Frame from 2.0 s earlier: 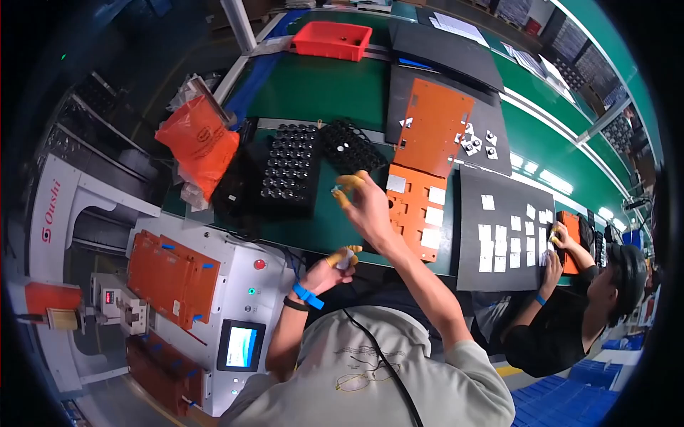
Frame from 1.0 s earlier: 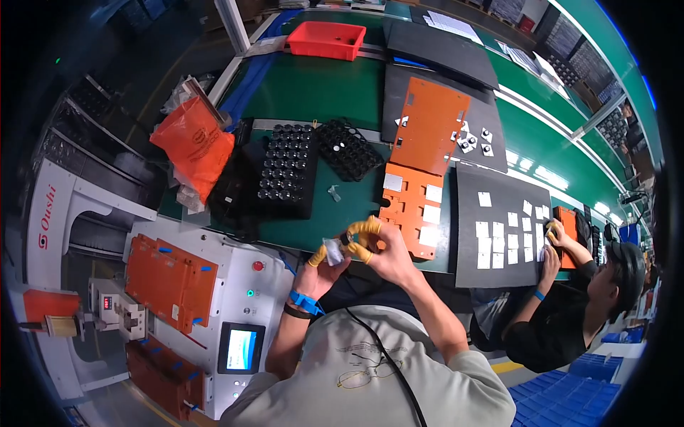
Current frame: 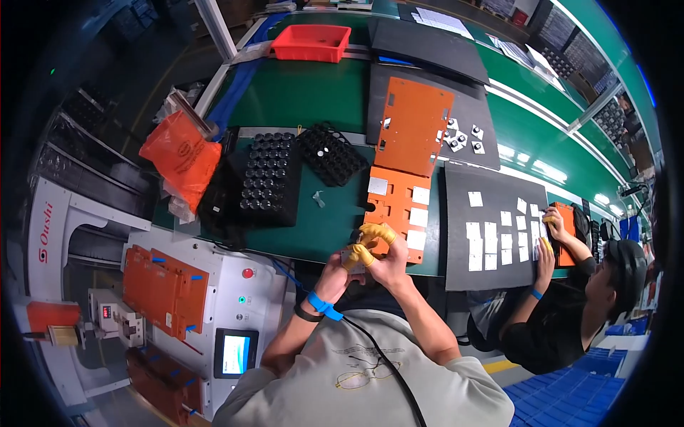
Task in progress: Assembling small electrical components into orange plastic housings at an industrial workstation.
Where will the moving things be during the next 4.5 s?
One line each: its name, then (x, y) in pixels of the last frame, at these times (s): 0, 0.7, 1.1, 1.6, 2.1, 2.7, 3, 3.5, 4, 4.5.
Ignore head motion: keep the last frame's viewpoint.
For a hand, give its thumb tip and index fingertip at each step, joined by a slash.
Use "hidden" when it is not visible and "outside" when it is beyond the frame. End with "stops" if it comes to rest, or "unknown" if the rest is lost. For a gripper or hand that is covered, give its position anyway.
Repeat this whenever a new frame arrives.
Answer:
white square plate: (356, 247) (340, 246) (345, 250) (350, 247) (354, 249) (376, 245) (381, 240) (370, 219) (372, 208) (373, 207)
white square plate: (327, 256) (317, 257) (322, 264) (329, 260) (333, 261) (343, 254) (347, 251) hidden hidden hidden
left hand: (356, 253)/(364, 243) (349, 259)/(335, 229) (351, 262)/(340, 237) (356, 259)/(344, 235) (362, 261)/(351, 235) (371, 252)/(373, 228) (365, 244)/(363, 236) (363, 221)/(356, 218) (365, 206)/(357, 206) (322, 231)/(333, 233)
right hand: (355, 245)/(362, 230) (365, 248)/(366, 236) (358, 256)/(361, 246) (361, 251)/(367, 243) (364, 253)/(370, 246) (380, 252)/(386, 249) (383, 245)/(384, 248) (387, 240)/(387, 226) (410, 244)/(413, 230) (329, 209)/(331, 195)

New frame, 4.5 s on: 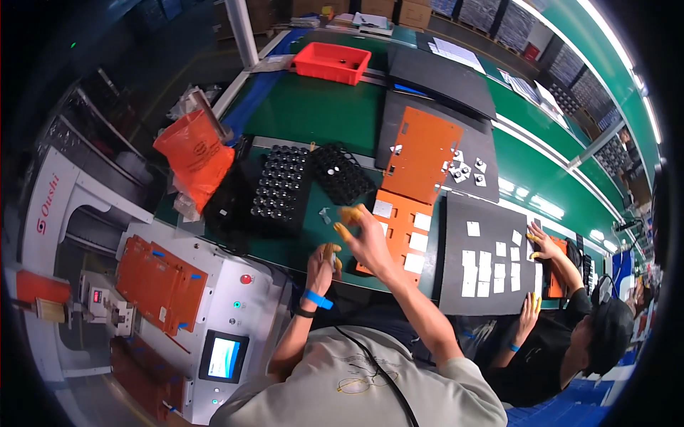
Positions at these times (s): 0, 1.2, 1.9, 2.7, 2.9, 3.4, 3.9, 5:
orange hinged fixture: (406, 204) (406, 204) (406, 204) (406, 204) (406, 204) (406, 204) (408, 204) (398, 233)
white square plate: hidden (314, 260) (336, 266) (366, 260) (361, 247) (371, 252) (372, 250) hidden
small black round lens: hidden (329, 253) (346, 264) hidden hidden hidden hidden hidden
left hand: (328, 246)/(338, 250) (304, 270)/(314, 241) (347, 281)/(332, 249) (359, 254)/(358, 256) (355, 242)/(348, 244) (365, 248)/(357, 248) (369, 243)/(358, 248) (364, 271)/(356, 253)
right hand: (339, 226)/(343, 212) (336, 260)/(334, 247) (352, 276)/(354, 259) (370, 276)/(375, 263) (383, 279)/(390, 262) (398, 275)/(399, 264) (410, 189)/(408, 180) (400, 284)/(406, 271)

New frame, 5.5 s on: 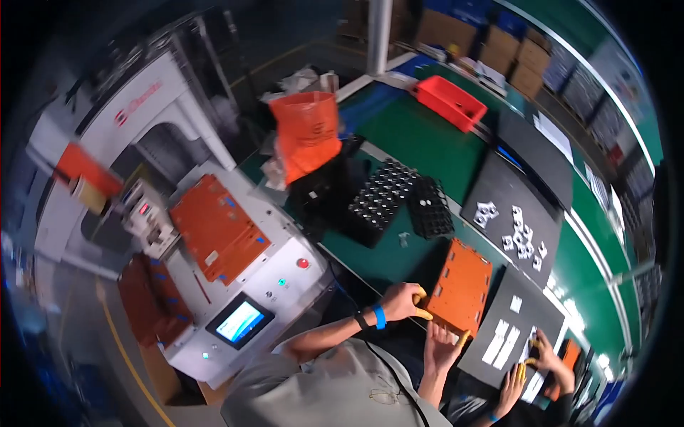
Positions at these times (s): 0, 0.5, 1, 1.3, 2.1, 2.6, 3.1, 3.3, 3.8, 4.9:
orange hinged fixture: (460, 286) (498, 290) (475, 243) (436, 233) (233, 205) (205, 225) (203, 221) (199, 225) (207, 225) (218, 225)
orange hinged fixture with white label: (218, 228) (218, 228) (213, 223) (206, 219) (183, 315) (197, 335) (189, 341) (193, 338) (194, 338) (417, 303)
left hand: (428, 315)/(419, 298) (280, 259)/(278, 261) (242, 240)/(239, 243) (236, 234)/(236, 238) (189, 358)/(178, 339) (206, 381)/(195, 359) (201, 394)/(185, 369) (205, 389)/(189, 364) (206, 388)/(193, 365) (365, 310)/(382, 298)
right hand: (468, 331)/(453, 317) (505, 335)/(500, 331) (494, 311)/(491, 281) (467, 290)/(463, 259) (269, 199)/(261, 191) (227, 228)/(222, 218) (218, 214)/(221, 228) (223, 220)/(220, 231) (240, 252)/(234, 260) (362, 326)/(366, 319)

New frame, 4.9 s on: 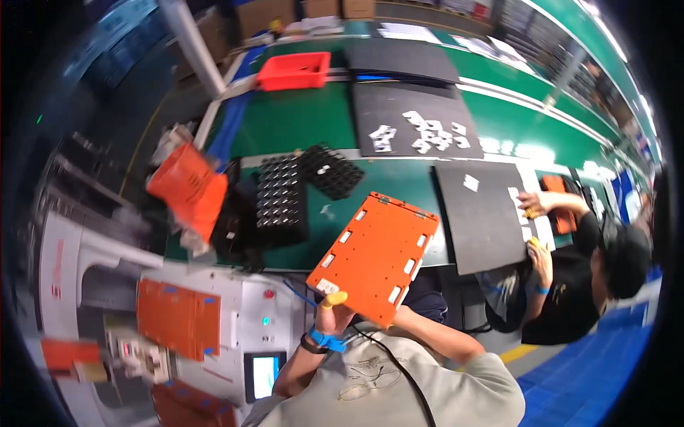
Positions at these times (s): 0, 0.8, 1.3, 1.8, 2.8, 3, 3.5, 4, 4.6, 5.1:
orange hinged fixture with white label: (374, 256) (402, 210) (403, 209) (405, 182) stops
white square plate with lens: hidden hidden hidden (427, 193) (418, 194) (422, 195) (447, 157) hidden hidden hidden
white square plate with lens: hidden hidden hidden (430, 212) (430, 212) (430, 212) (449, 170) hidden hidden hidden
white square plate with lens: hidden hidden hidden (385, 192) (385, 192) (385, 192) (385, 192) (380, 195) (368, 155) (359, 105)
white square plate with lens: hidden hidden hidden (388, 212) (388, 212) (388, 212) (388, 212) (388, 212) (375, 178) (362, 119)
left hand: (337, 295)/(345, 274) (377, 244)/(370, 231) (381, 253)/(366, 240) (391, 256)/(370, 245) (379, 194)/(364, 193) (376, 189)/(367, 193) (372, 186)/(366, 194) (371, 196)/(365, 200) (357, 157)/(351, 160) (349, 102)/(347, 98)
right hand: (353, 306)/(351, 299) (404, 252)/(393, 220) (393, 252)/(395, 229) (425, 123)/(433, 119) (420, 202)/(421, 205) (420, 196)/(426, 201) (449, 157)/(450, 164) (415, 111)/(416, 113) (441, 106)/(443, 111) (470, 143)/(462, 141)

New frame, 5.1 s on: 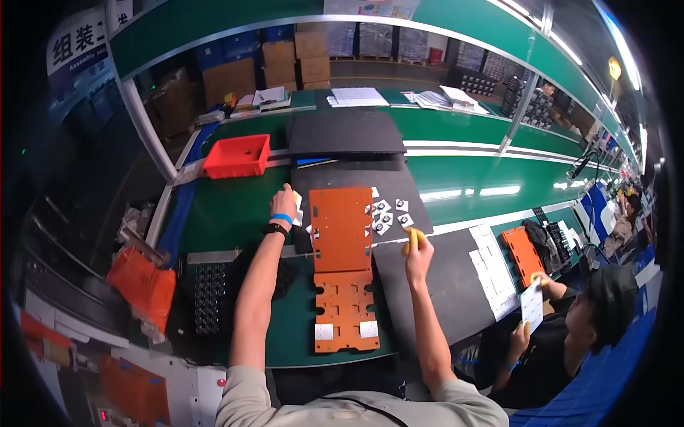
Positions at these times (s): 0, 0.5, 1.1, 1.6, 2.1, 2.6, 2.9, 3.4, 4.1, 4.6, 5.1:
white square plate with lens: (369, 329) (369, 329) (369, 329) (369, 329) (367, 329) (374, 308) (395, 220) hidden hidden hidden hidden
white square plate with lens: (324, 331) (324, 331) (324, 331) (324, 331) (324, 332) (324, 331) (324, 321) (341, 319) (405, 231) (421, 213) hidden
left hand: (287, 196)/(285, 191) (309, 194)/(305, 189) (326, 210)/(322, 195) (281, 221)/(278, 214) (317, 320)/(305, 322) (319, 327)/(316, 331) (323, 321)/(329, 327) (337, 325)/(336, 330) (335, 323)/(343, 336) (325, 326)/(343, 329) (321, 318)/(343, 320)
right hand: (411, 231)/(404, 229) (440, 288)/(433, 285) (440, 301)/(434, 298) (423, 291)/(414, 289) (375, 318)/(384, 316) (384, 301)/(389, 308) (407, 229)/(408, 230) (387, 233)/(391, 237) (408, 233)/(410, 234) (415, 217)/(424, 216) (383, 301)/(405, 283)

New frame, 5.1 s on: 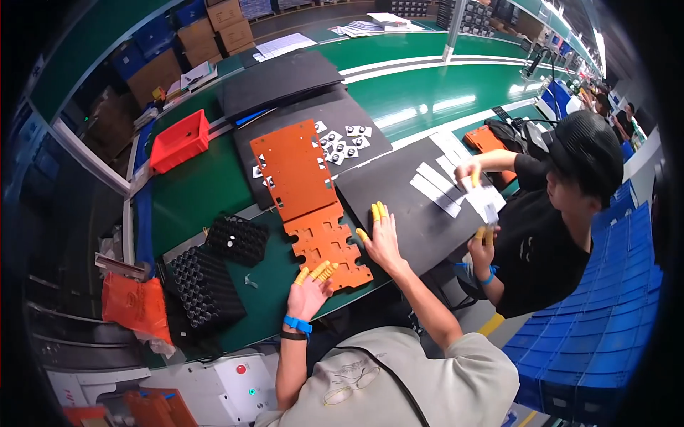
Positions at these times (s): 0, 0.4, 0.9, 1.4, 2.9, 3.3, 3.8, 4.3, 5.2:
white square plate: hidden hidden (403, 196) (403, 196) hidden (322, 276) (333, 275) (337, 269) (344, 272)
white square plate: hidden hidden hidden hidden (422, 221) (422, 221) (422, 221) (422, 221) (402, 238)
left hand: (304, 267)/(326, 262) (302, 267)/(321, 259) (299, 269)/(315, 264) (300, 270)/(307, 279) (306, 267)/(320, 269) (312, 252)/(324, 248) (325, 252)/(339, 248) (328, 248)/(344, 245) (333, 250)/(350, 246)
right hand: (360, 229)/(376, 205) (366, 234)/(373, 215) (378, 264)/(379, 271) (379, 239)/(391, 218) (369, 215)/(367, 206) (367, 238)/(371, 215) (364, 245)/(370, 224) (360, 256)/(363, 233) (375, 247)/(369, 234)

